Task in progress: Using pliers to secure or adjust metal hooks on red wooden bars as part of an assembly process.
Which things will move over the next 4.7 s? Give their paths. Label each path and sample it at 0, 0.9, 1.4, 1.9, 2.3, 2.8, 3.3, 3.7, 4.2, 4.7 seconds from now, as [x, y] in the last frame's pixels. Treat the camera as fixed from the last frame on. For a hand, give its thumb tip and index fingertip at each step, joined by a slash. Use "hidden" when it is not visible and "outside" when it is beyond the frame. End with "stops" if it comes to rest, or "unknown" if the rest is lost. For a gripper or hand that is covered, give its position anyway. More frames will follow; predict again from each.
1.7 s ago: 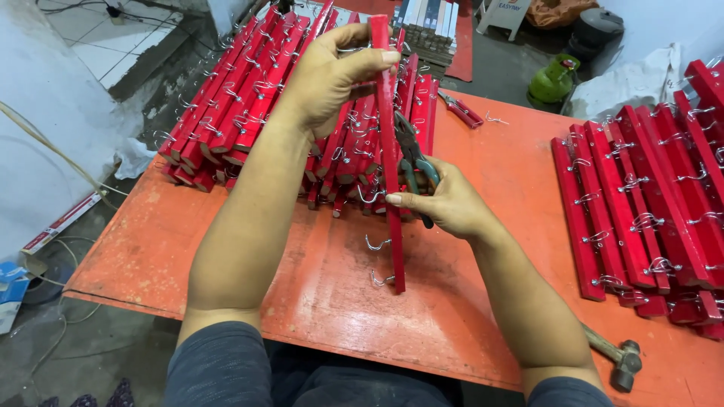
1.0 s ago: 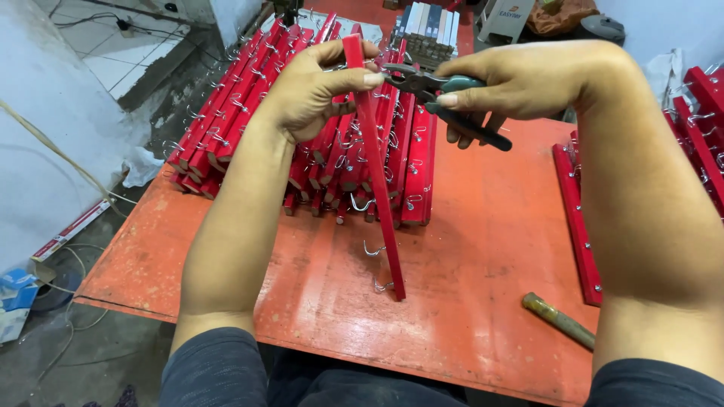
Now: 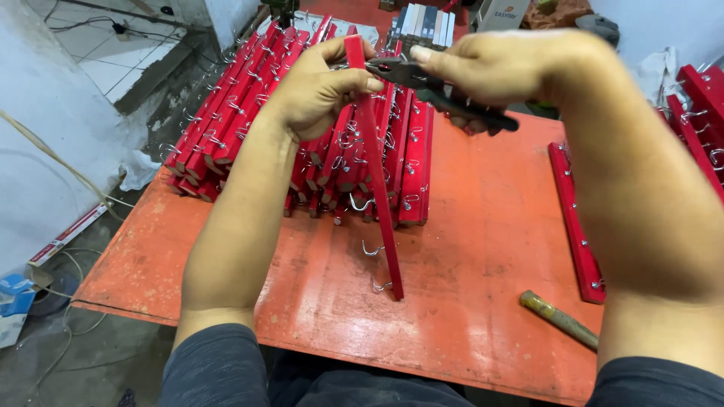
red wooden bar with metal hooks: [378, 173] [378, 153] [370, 162] [393, 148] [405, 129] [386, 110] [344, 87] [341, 86] [344, 90] [351, 90]
teal-handled pliers: [436, 88] [414, 167] [416, 179] [450, 160] [450, 115] [422, 77] [369, 87] [359, 96] [363, 100] [384, 106]
left hand: [377, 86]/[372, 55] [355, 65]/[350, 40] [339, 110]/[334, 70] [329, 118]/[329, 79] [356, 132]/[353, 113] [355, 145]/[335, 153] [333, 135]/[317, 136] [339, 131]/[324, 125] [341, 136]/[328, 135] [349, 141]/[333, 127]
right hand: [409, 59]/[455, 108] [399, 195]/[404, 186] [407, 222]/[415, 201] [444, 199]/[458, 182] [452, 140]/[456, 119] [417, 97]/[418, 73] [350, 97]/[356, 95] [340, 105]/[348, 105] [348, 110]/[352, 109] [368, 115]/[372, 111]

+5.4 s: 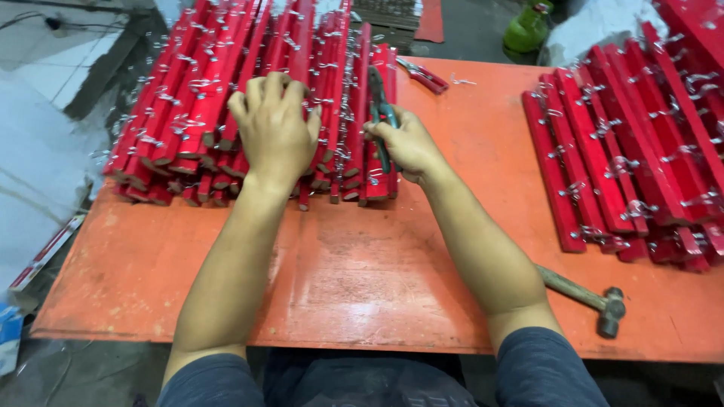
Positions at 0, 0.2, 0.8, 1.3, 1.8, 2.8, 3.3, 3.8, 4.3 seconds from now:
red wooden bar with metal hooks: [633, 133] [633, 133] [633, 133] [633, 133] [646, 140] [640, 145] [538, 119] [438, 136] [402, 141]
teal-handled pliers: [380, 111] [401, 125] [654, 178] outside outside [721, 230] [635, 195] [496, 96] [434, 96]
left hand: [314, 114]/[304, 100] [357, 106]/[351, 99] [545, 144]/[542, 141] [665, 142]/[623, 154] [673, 147]/[637, 150] [682, 151]/[658, 145] [569, 142]/[552, 128] [447, 186]/[437, 167] [393, 177]/[373, 173]
right hand: [367, 125]/[369, 117] [386, 145]/[389, 126] [625, 204]/[634, 192] [700, 219]/[712, 231] [698, 210]/[702, 222] [693, 219]/[690, 220] [609, 189]/[603, 197] [469, 94]/[472, 102] [412, 92]/[417, 103]

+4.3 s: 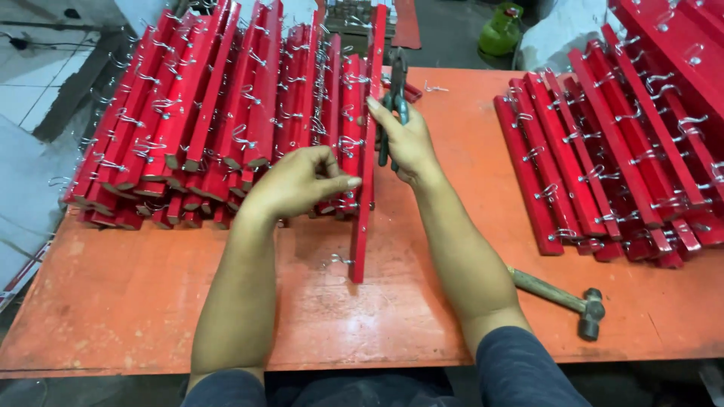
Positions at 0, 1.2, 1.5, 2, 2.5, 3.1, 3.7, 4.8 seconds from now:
red wooden bar with metal hooks: [369, 147] [325, 180] [322, 180] [318, 178] [315, 176] [309, 189] [300, 209] [303, 227]
teal-handled pliers: [395, 102] [331, 134] [328, 134] [325, 134] [319, 136] [313, 142] [305, 159] [312, 171]
left hand: [354, 185]/[335, 181] [249, 70]/[254, 68] [254, 77]/[250, 62] [249, 75]/[237, 50] [243, 78]/[236, 52] [197, 20]/[256, 43] [197, 22]/[255, 58] [233, 43]/[261, 88]
right hand: [372, 99]/[379, 109] [311, 157]/[336, 159] [306, 158]/[332, 160] [302, 158]/[306, 159] [300, 161]/[309, 161] [293, 171]/[306, 171] [287, 186]/[311, 182] [304, 199]/[305, 188]

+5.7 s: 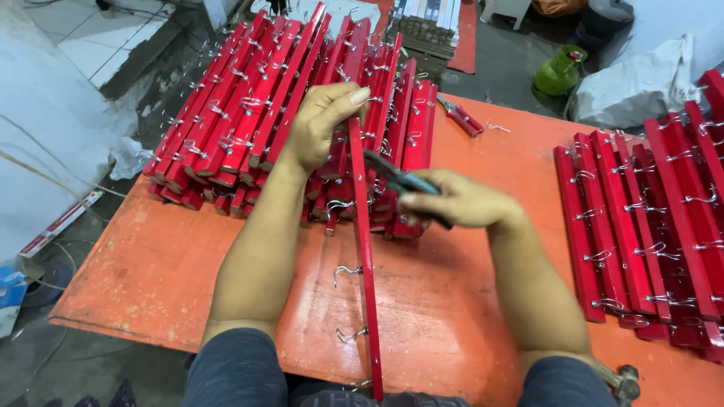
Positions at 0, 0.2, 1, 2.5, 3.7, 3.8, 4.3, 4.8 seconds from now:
red wooden bar with metal hooks: [365, 249] [366, 249] [371, 253] [385, 250] [407, 214] [405, 214] [401, 222] [400, 224]
teal-handled pliers: [407, 184] [424, 167] [426, 155] [406, 188] [442, 156] [436, 161] [423, 162] [424, 168]
left hand: [366, 93]/[365, 124] [368, 96]/[352, 127] [379, 110]/[374, 128] [367, 73]/[396, 110] [378, 106]/[423, 121] [375, 105]/[426, 123] [414, 137]/[413, 121] [423, 143]/[413, 124]
right hand: [407, 197]/[401, 200] [433, 176]/[424, 187] [436, 156]/[423, 172] [389, 208]/[407, 203] [415, 183]/[420, 165] [408, 185]/[415, 165] [402, 192]/[409, 173] [399, 185]/[405, 169]

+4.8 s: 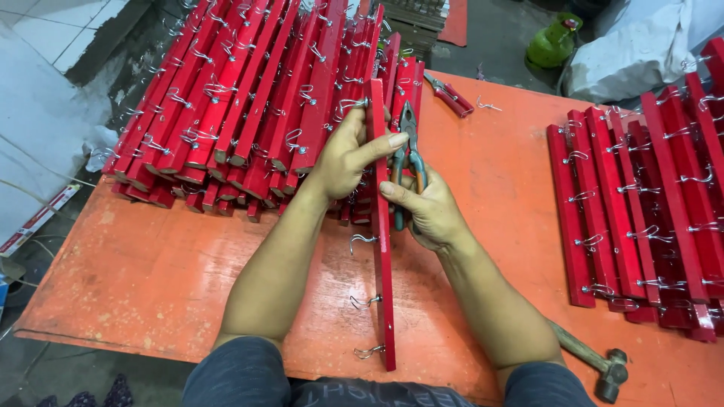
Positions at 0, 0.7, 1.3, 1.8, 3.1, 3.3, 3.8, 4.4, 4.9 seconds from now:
red wooden bar with metal hooks: [382, 224] [382, 227] [382, 228] [380, 229] [380, 222] [381, 217] [392, 179] [397, 160] [405, 161]
teal-handled pliers: [407, 161] [455, 194] [440, 192] [439, 192] [413, 203] [404, 195] [417, 163] [426, 139] [439, 140]
left hand: [404, 136]/[393, 114] [401, 152]/[393, 120] [403, 156]/[396, 120] [402, 159]/[395, 122] [367, 104]/[390, 109] [358, 100]/[383, 94] [362, 103]/[380, 84] [383, 117]/[399, 99] [388, 122]/[409, 110]
right hand: [380, 180]/[388, 162] [463, 197]/[447, 206] [447, 192]/[437, 209] [444, 188]/[443, 212] [411, 214]/[403, 213] [388, 224]/[390, 207] [393, 185]/[403, 174] [399, 162]/[405, 146] [411, 164]/[419, 150]

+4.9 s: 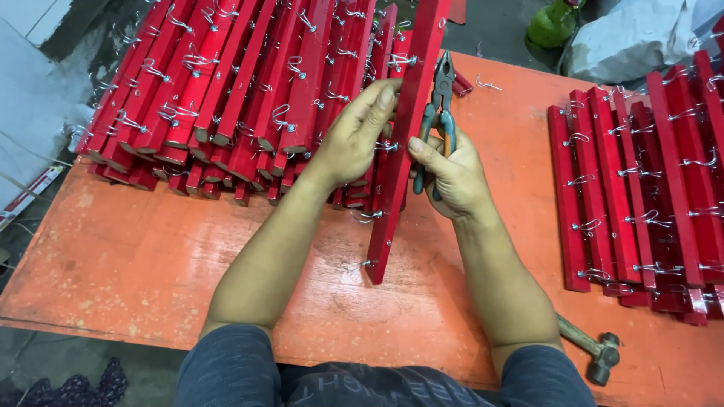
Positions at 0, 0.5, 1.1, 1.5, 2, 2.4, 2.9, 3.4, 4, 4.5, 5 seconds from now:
red wooden bar with metal hooks: [403, 138] [392, 144] [391, 144] [390, 145] [388, 143] [391, 148] [382, 144] [376, 142] [378, 139] [380, 146] [430, 130]
teal-handled pliers: [439, 115] [427, 125] [425, 133] [421, 141] [439, 168] [445, 197] [438, 186] [417, 203] [396, 206] [413, 162] [467, 127]
left hand: [385, 94]/[407, 83] [376, 97]/[409, 95] [398, 126]/[411, 91] [405, 144]/[413, 96] [410, 152]/[418, 120] [415, 158]/[423, 124] [405, 148]/[411, 121] [395, 135]/[397, 117] [391, 128]/[396, 114] [382, 89]/[382, 94] [398, 101]/[404, 94]
right hand: [409, 141]/[418, 126] [397, 154]/[403, 128] [401, 158]/[397, 135] [397, 167]/[398, 144] [434, 174]/[430, 185] [459, 204]/[438, 206] [445, 192]/[436, 202] [423, 178]/[423, 228] [401, 206]/[382, 219] [396, 186]/[397, 179] [472, 135]/[443, 137]

